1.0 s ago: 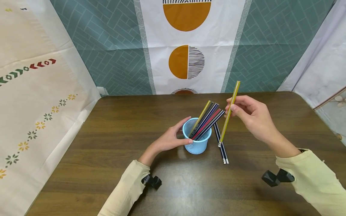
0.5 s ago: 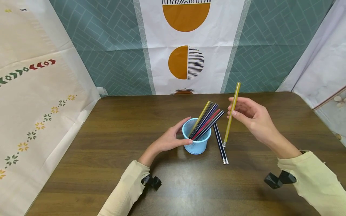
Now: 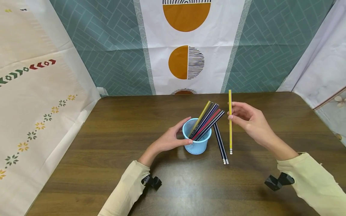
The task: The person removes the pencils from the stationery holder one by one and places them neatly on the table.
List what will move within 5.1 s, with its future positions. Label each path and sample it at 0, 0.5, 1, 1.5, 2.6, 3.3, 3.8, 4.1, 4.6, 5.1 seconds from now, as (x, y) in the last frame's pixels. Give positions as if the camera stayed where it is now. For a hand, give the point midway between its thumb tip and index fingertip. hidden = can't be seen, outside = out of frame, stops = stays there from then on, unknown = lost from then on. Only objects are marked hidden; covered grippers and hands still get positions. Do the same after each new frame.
yellow pencil: (230, 122) (230, 126) (230, 129) (229, 133) (227, 139) (226, 140) stops
right hand: (227, 112) (226, 115) (227, 117) (224, 122) (223, 127) (221, 129) (222, 129) (221, 130) (222, 128) (224, 125)

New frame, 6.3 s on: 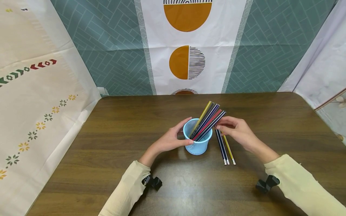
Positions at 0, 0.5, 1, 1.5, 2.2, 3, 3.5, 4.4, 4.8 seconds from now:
dark blue striped pencil: (210, 126) (210, 126) (211, 126) (210, 126) (212, 124) (217, 121) (215, 122) (218, 116) (221, 111)
right hand: (215, 126) (213, 126) (212, 125) (213, 123) (215, 121) (220, 117) (219, 118) (219, 109) (223, 103)

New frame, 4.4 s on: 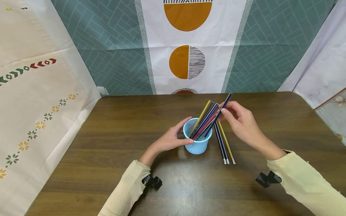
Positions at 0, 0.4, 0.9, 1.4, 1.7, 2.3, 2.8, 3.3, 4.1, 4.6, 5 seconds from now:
dark blue striped pencil: (218, 116) (221, 111) (224, 109) (226, 113) (226, 117) (229, 120) (230, 121) (230, 123) (231, 130) (232, 134) (232, 136)
right hand: (219, 109) (223, 102) (227, 99) (224, 103) (223, 103) (225, 106) (226, 107) (226, 108) (227, 114) (227, 118) (226, 121)

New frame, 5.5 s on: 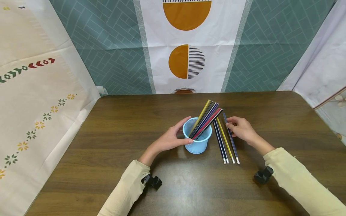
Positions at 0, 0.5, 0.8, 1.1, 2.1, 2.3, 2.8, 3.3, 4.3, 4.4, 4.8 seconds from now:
right hand: (225, 123) (226, 125) (226, 125) (225, 125) (225, 125) (225, 125) (222, 124) (216, 122) (210, 122) stops

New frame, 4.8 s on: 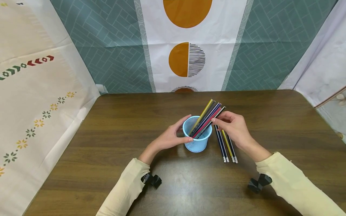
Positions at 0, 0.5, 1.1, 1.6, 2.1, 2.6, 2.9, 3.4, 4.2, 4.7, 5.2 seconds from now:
black striped pencil: (211, 122) (213, 122) (212, 121) (211, 121) (214, 117) (215, 114) (218, 111) (223, 106) (226, 107) (227, 116) (230, 121)
right hand: (212, 120) (214, 119) (214, 118) (214, 118) (216, 113) (217, 108) (219, 103) (225, 96) (227, 97) (226, 103) (227, 106)

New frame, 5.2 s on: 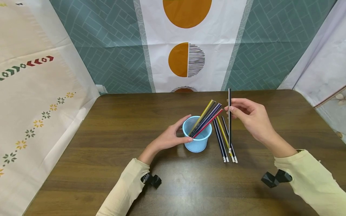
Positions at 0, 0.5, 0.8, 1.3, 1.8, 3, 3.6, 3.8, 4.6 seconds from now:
black striped pencil: (230, 121) (231, 122) (233, 126) (234, 130) (235, 134) (235, 138) (235, 138) (232, 140) (231, 140)
right hand: (227, 106) (227, 107) (229, 110) (229, 114) (230, 117) (230, 124) stops

